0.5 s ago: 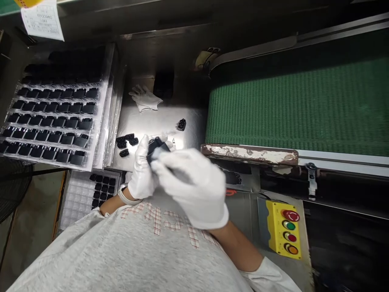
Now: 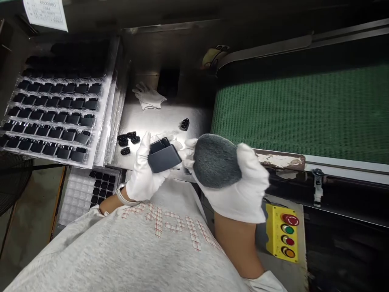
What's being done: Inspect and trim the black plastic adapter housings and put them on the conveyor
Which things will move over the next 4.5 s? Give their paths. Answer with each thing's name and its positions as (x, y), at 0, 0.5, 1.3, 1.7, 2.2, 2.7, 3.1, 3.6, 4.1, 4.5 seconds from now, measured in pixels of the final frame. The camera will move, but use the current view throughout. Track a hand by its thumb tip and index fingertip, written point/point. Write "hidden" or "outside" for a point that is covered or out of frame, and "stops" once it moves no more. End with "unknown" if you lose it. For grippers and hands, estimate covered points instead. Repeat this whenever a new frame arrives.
black plastic adapter housing: (163, 156) (159, 155) (156, 153) (160, 146) (162, 149) (164, 151) (163, 148) (168, 148) (156, 149) (154, 159)
round gray sanding pad: (217, 161) (185, 154) (178, 163) (167, 160) (187, 150) (194, 154) (181, 156) (191, 154) (178, 156) (178, 155)
left hand: (148, 130)/(169, 140) (155, 138)/(161, 134) (152, 128)/(157, 144) (144, 127)/(167, 135) (164, 132)/(172, 135) (162, 130)/(170, 133) (162, 130)/(172, 131) (163, 131)/(167, 127) (153, 126)/(157, 134) (153, 130)/(152, 145)
right hand: (234, 142)/(205, 140) (162, 160)/(167, 158) (163, 165)/(164, 166) (157, 162)/(153, 167) (174, 151)/(171, 156) (189, 145)/(187, 151) (170, 150)/(169, 157) (187, 143)/(187, 149) (165, 152)/(172, 155) (169, 151)/(166, 157)

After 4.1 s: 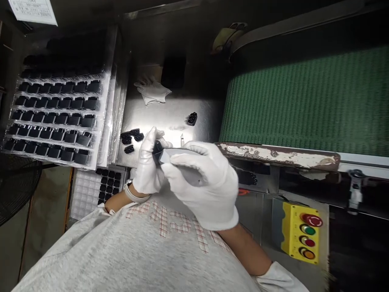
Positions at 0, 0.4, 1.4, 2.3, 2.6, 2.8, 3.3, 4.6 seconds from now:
black plastic adapter housing: (158, 152) (156, 164) (159, 159) (159, 152) (157, 149) (150, 154) (152, 152) (160, 143)
round gray sanding pad: (183, 162) (182, 161) (185, 155) (190, 152) (190, 161) (170, 158) (181, 153) (183, 158)
left hand: (154, 127)/(159, 136) (155, 133)/(154, 148) (152, 129)/(154, 146) (160, 133)/(161, 136) (156, 133)/(158, 136) (155, 139)/(154, 139) (148, 130)/(152, 140) (173, 148)/(172, 143)
right hand: (168, 158)/(176, 161) (173, 156)/(169, 163) (170, 149)/(173, 156) (178, 150)/(180, 153) (182, 154)/(185, 155) (154, 160)/(163, 160) (168, 149)/(170, 153) (182, 135)/(185, 136)

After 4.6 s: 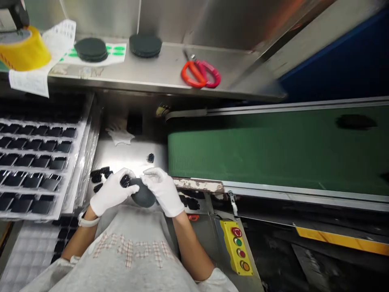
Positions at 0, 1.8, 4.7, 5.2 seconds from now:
black plastic adapter housing: (126, 181) (146, 229) (130, 233) (126, 234)
orange air blow gun: (193, 217) (188, 256) hidden (160, 257)
left hand: (136, 185)/(135, 180) (146, 216)/(148, 218) (122, 225)/(124, 222) (116, 231)/(119, 226)
right hand: (140, 176)/(143, 176) (188, 267)/(189, 267) unknown

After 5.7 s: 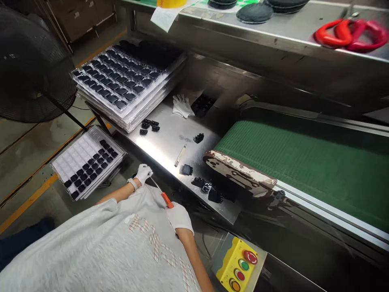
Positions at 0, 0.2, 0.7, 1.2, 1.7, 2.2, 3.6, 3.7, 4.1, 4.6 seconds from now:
black plastic adapter housing: (149, 172) (149, 172) (150, 171) (147, 167) (150, 168) (154, 168) (163, 168) (166, 169) (205, 174) (203, 135)
orange air blow gun: (167, 200) (168, 202) (171, 198) (169, 198) (174, 202) (180, 206) (184, 207) (191, 212) (214, 213) (213, 194)
left hand: (149, 163)/(151, 164) (154, 167)/(156, 169) (155, 163)/(156, 165) (150, 157)/(152, 161) (156, 156)/(154, 161) (160, 160)/(160, 160) (168, 162)/(168, 163) (172, 162)/(172, 164) (207, 161)/(217, 165) (209, 123)/(217, 128)
right hand: (167, 207)/(165, 210) (169, 209)/(167, 210) (169, 206)/(167, 207) (170, 206)/(168, 208) (174, 210)/(171, 211) (177, 213)/(176, 217) (179, 206)/(180, 207) (187, 208)/(186, 209) (211, 194)/(210, 193) (218, 181)/(221, 179)

